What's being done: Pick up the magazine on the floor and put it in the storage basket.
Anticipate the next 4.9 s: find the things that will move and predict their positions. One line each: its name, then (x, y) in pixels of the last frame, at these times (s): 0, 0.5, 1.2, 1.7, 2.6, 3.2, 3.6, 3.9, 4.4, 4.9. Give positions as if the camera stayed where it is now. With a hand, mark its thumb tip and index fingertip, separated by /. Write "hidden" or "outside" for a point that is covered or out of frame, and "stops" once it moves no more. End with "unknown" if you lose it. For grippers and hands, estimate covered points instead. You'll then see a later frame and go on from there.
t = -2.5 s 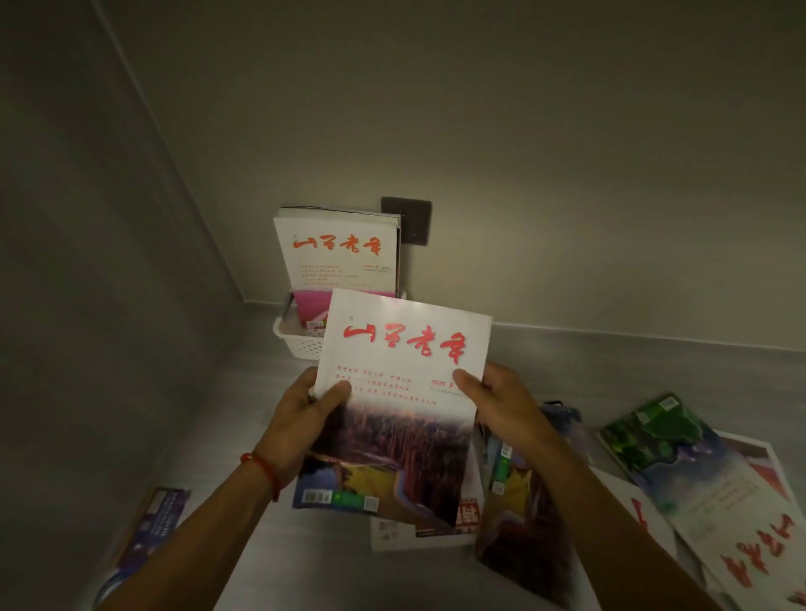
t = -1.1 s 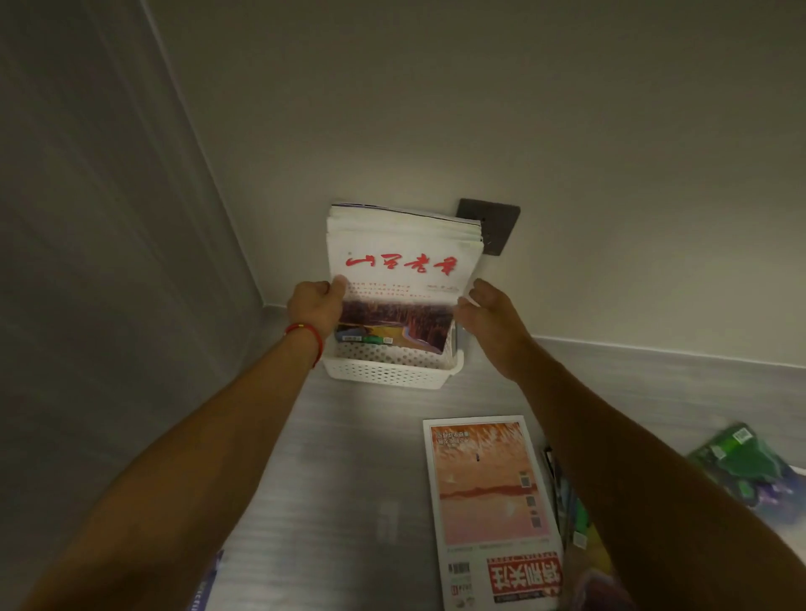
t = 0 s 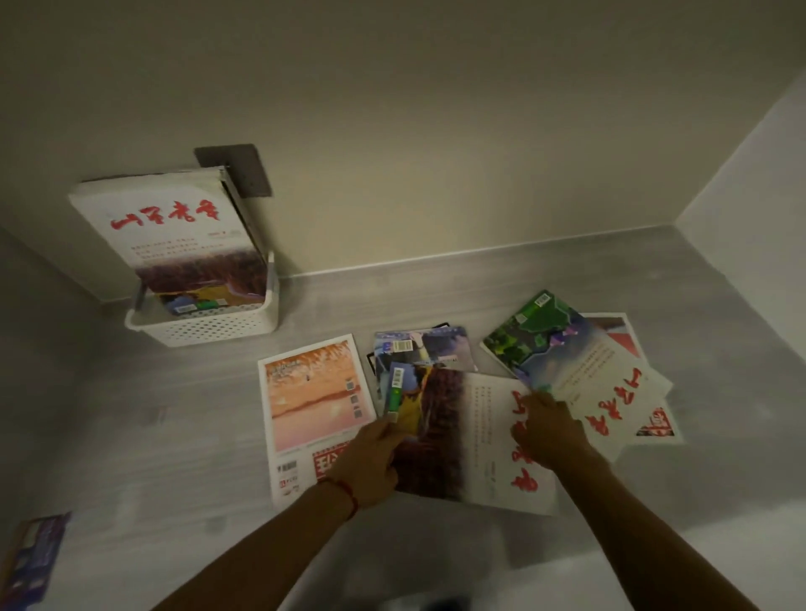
white magazine with forest cover: (469, 437) (466, 442) (529, 408) (408, 369) (182, 244) (200, 262) (200, 258) (189, 257) stops
left hand: (391, 467)/(411, 430) (400, 474)/(422, 439) (498, 395)/(496, 354) (364, 356)/(361, 337) (68, 249)/(69, 247) (124, 285)/(123, 263) (134, 287)/(121, 257) (145, 316)/(146, 293) (408, 421)/(423, 393) (466, 452)/(474, 409)
right hand: (513, 425)/(520, 394) (537, 444)/(544, 429) (600, 359)/(581, 346) (528, 328)/(464, 344) (224, 218)/(239, 231) (235, 266)/(236, 258) (233, 263)/(232, 247) (280, 293)/(279, 274) (541, 393)/(536, 384) (642, 393)/(665, 382)

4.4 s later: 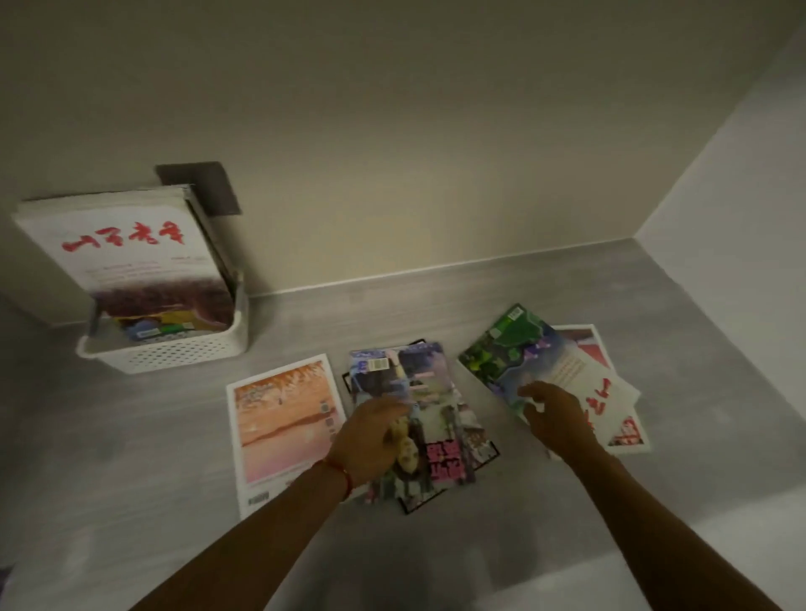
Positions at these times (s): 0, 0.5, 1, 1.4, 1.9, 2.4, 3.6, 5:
white magazine with green lotus cover: (554, 372) (546, 390) (561, 371) (537, 409) (390, 387) (191, 281) (178, 277) (140, 219)
left hand: (393, 441)/(408, 411) (453, 470)/(460, 426) (495, 385)/(506, 342) (541, 364)/(549, 354) (344, 363)/(350, 348) (74, 295)/(84, 295) (94, 268)/(97, 288) (305, 493)/(314, 441)
right hand: (525, 409)/(521, 399) (622, 405)/(644, 394) (663, 352)/(661, 345) (614, 326)/(603, 309) (474, 343)/(453, 350) (230, 251)/(238, 243) (274, 327)/(270, 318) (426, 426)/(463, 399)

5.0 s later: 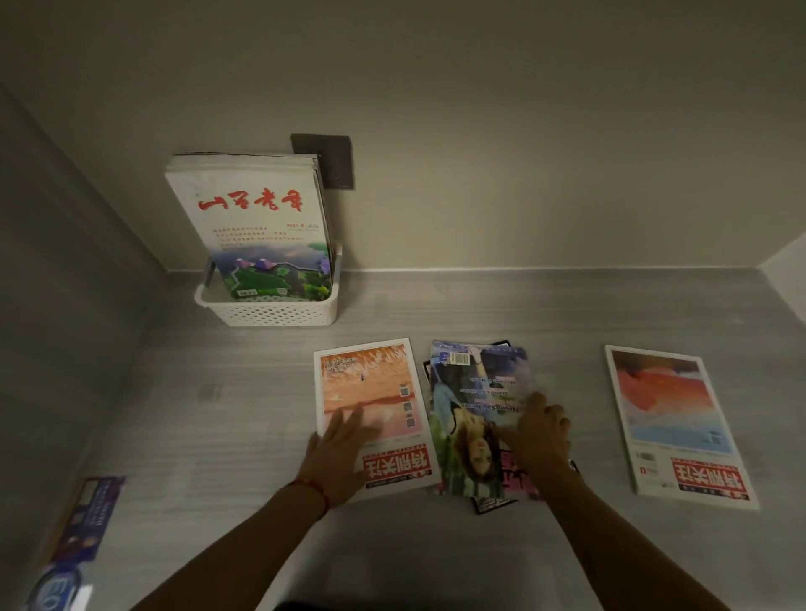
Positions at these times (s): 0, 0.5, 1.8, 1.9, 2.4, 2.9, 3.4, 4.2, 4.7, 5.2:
colorful magazine with woman and pink title: (485, 418) (496, 383) (194, 213) (213, 230) (237, 240) (242, 193) stops
black-bordered magazine with girl and hands: (494, 503) (494, 503) (494, 503) (494, 503) (494, 503) (494, 503) (490, 424) (382, 354) (188, 235) (193, 241)
left hand: (367, 469)/(379, 420) (390, 375)/(394, 336) (172, 222)/(179, 226) (186, 238)/(192, 243) (201, 252)/(194, 240) (313, 372)/(329, 356) (384, 468)/(396, 429) (344, 352)/(348, 334) (179, 241)/(180, 241) (192, 250)/(202, 249)
right hand: (492, 427)/(533, 406) (529, 333)/(512, 326) (282, 206)/(291, 203) (294, 219)/(299, 222) (311, 251)/(310, 244) (483, 392)/(497, 389) (531, 450)/(551, 437) (463, 220)/(468, 203) (300, 222)/(297, 217) (288, 229)/(291, 247)

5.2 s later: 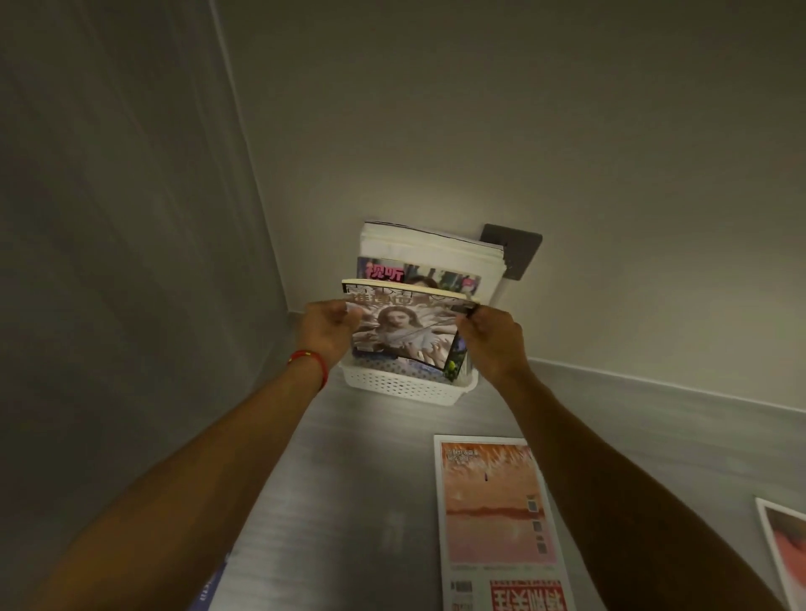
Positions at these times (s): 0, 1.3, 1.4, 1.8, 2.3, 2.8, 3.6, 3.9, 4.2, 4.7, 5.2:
black-bordered magazine with girl and hands: (405, 328) (464, 362) (464, 362) (464, 362) (464, 362) (464, 362) hidden hidden hidden hidden hidden
magazine with orange landscape cover: (496, 527) (497, 530) (508, 537) (552, 528) (504, 465) (426, 307) (409, 325) (396, 318) (385, 306) stops
magazine with red and blue cover: (787, 542) (787, 542) (787, 542) (787, 542) (787, 542) (787, 542) (787, 542) (787, 542) (787, 542) (791, 595) (778, 549)
left hand: (357, 314)/(364, 314) (456, 525)/(471, 486) unknown
right hand: (464, 315)/(459, 333) (545, 533)/(552, 524) (557, 537)/(556, 522) (592, 528)/(575, 486) (600, 454)/(576, 444) (509, 305)/(504, 306) (460, 330)/(471, 309) (515, 388)/(509, 373) (661, 516)/(648, 499) outside outside

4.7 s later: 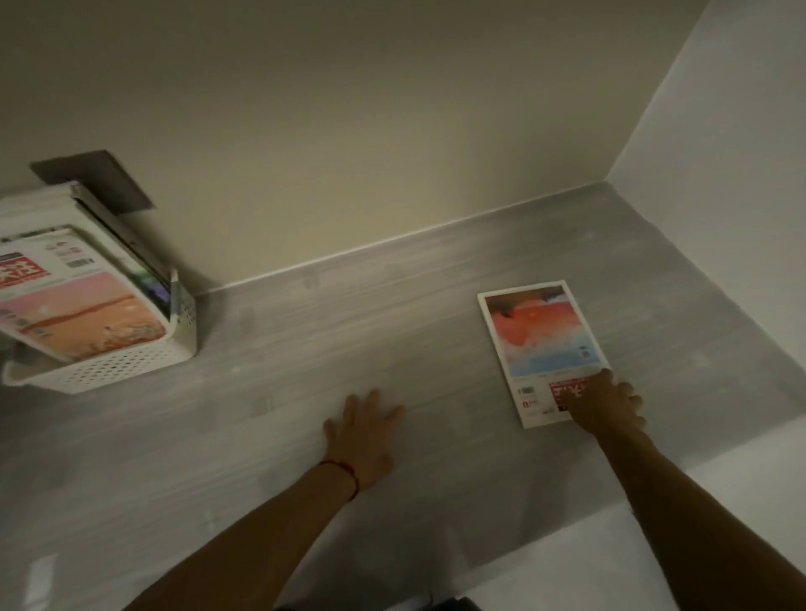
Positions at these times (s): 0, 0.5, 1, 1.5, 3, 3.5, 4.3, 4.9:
magazine with red and blue cover: (545, 352) (511, 326) (376, 376) (165, 349) (121, 304) (143, 305) (100, 395) outside
white plastic storage basket with magazines: (111, 363) (111, 363) (111, 363) (111, 363) (111, 363) (126, 365) (114, 451) outside
left hand: (389, 457)/(401, 405) (409, 397)/(411, 351) (316, 358)/(330, 344) (5, 362)/(22, 334) (10, 337)/outside (63, 338)/(53, 303) (36, 437)/outside outside
right hand: (562, 397)/(601, 381) (573, 338)/(562, 334) (346, 283)/(352, 296) (167, 344)/(177, 321) (107, 309)/(129, 283) (114, 311)/(127, 278) (71, 401)/(55, 364) outside

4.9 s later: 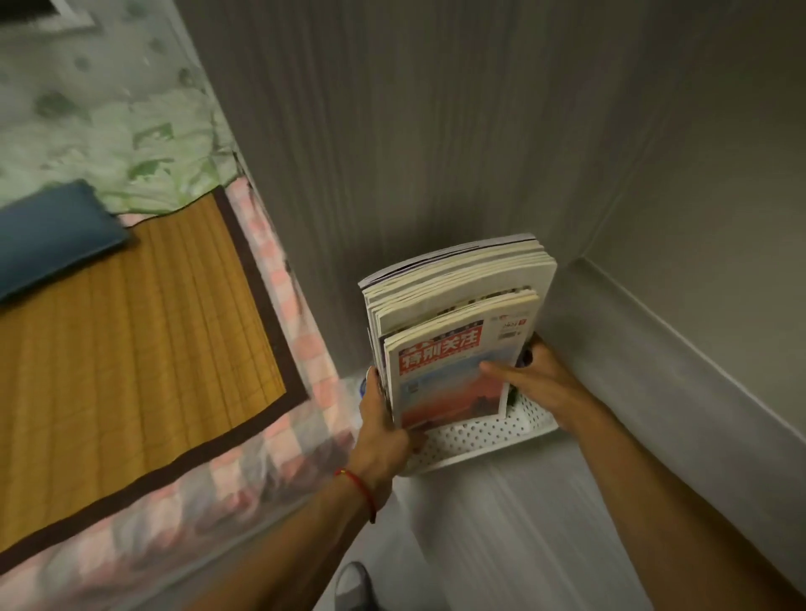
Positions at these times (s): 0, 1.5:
magazine with red and blue cover: (456, 365) (408, 345)
white plastic storage basket with magazines: (472, 438) (424, 409)
left hand: (417, 433)/(396, 356) (366, 419)/(348, 355)
right hand: (480, 367)/(495, 334) (449, 334)/(478, 307)

